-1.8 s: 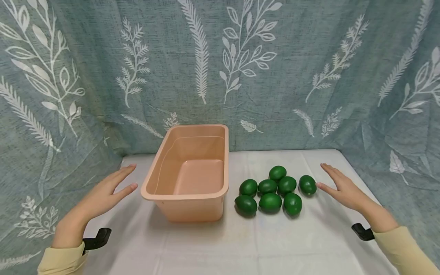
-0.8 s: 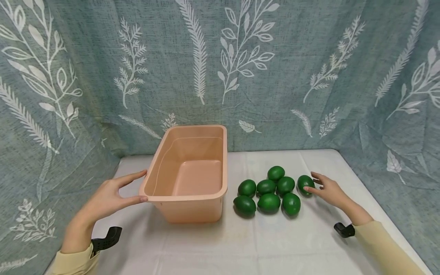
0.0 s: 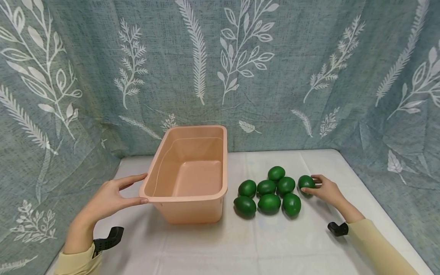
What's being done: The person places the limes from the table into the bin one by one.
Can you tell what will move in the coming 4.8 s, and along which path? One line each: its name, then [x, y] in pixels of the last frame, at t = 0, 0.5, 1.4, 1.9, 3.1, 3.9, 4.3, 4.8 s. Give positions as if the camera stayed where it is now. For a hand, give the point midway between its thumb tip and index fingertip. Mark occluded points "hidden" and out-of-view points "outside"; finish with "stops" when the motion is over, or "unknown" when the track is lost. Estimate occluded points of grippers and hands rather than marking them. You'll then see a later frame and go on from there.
green lime: [307, 185] [307, 184] [303, 174] [294, 165] [248, 146] [216, 146] [198, 150] [205, 188]
right hand: [295, 181] [295, 181] [292, 170] [283, 161] [239, 143] [208, 144] [192, 146] [195, 145]

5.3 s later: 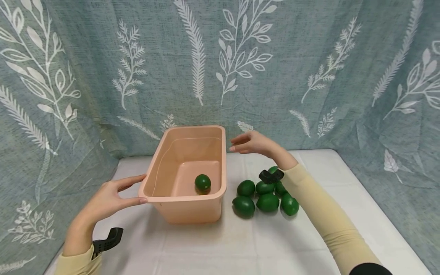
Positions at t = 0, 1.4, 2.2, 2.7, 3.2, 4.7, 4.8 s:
green lime: [289, 205] [289, 205] [290, 203] [290, 203] [292, 204] [272, 163] [269, 160]
right hand: [222, 145] [280, 180] [283, 198] [281, 199] [282, 199] [262, 160] [259, 157]

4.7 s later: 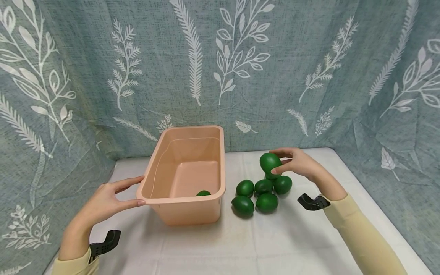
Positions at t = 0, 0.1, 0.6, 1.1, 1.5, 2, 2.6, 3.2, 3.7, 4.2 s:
green lime: [271, 163] [268, 160] [248, 150] [224, 146] [204, 150] [175, 193] stops
right hand: [260, 160] [257, 157] [238, 147] [214, 143] [195, 147] [190, 146] [220, 147] [244, 152] [262, 160] [275, 171]

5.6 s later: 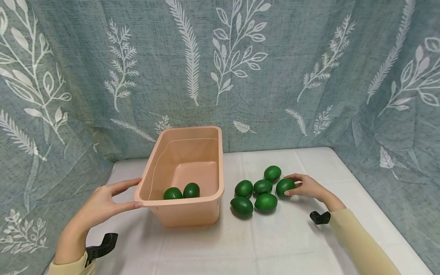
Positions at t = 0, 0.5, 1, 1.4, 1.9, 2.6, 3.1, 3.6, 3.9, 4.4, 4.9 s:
green lime: [285, 187] [287, 188] [289, 182] [287, 175] [278, 162] [257, 146] [234, 141] [213, 144] [208, 194] stops
right hand: [274, 183] [276, 183] [279, 178] [276, 171] [267, 160] [246, 145] [224, 138] [204, 140] [193, 138] [206, 141] [227, 146]

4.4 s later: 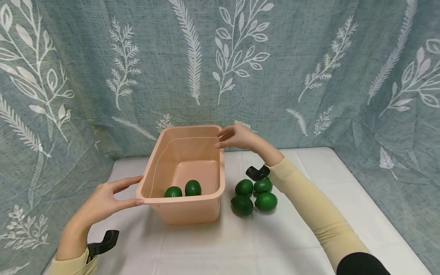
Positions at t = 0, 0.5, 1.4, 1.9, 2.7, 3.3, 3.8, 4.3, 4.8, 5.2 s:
green lime: [273, 174] [273, 174] [273, 174] [273, 174] [272, 173] [274, 174] [277, 173] [281, 166] [281, 160] [271, 153]
right hand: [208, 140] [228, 146] [257, 158] [263, 161] [263, 169] [264, 170] [268, 169] [271, 163] [271, 156] [261, 151]

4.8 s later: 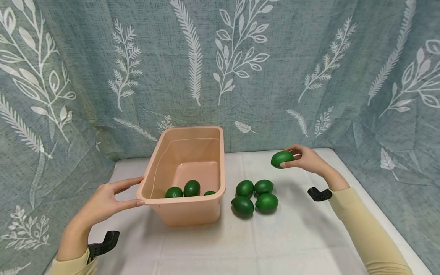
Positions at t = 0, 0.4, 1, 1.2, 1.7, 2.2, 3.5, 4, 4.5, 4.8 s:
green lime: [282, 160] [272, 153] [249, 142] [240, 142] [215, 145] [200, 175] stops
right hand: [272, 157] [262, 151] [240, 141] [230, 139] [206, 142] [195, 140] [242, 159] [251, 176] [260, 189] [261, 194]

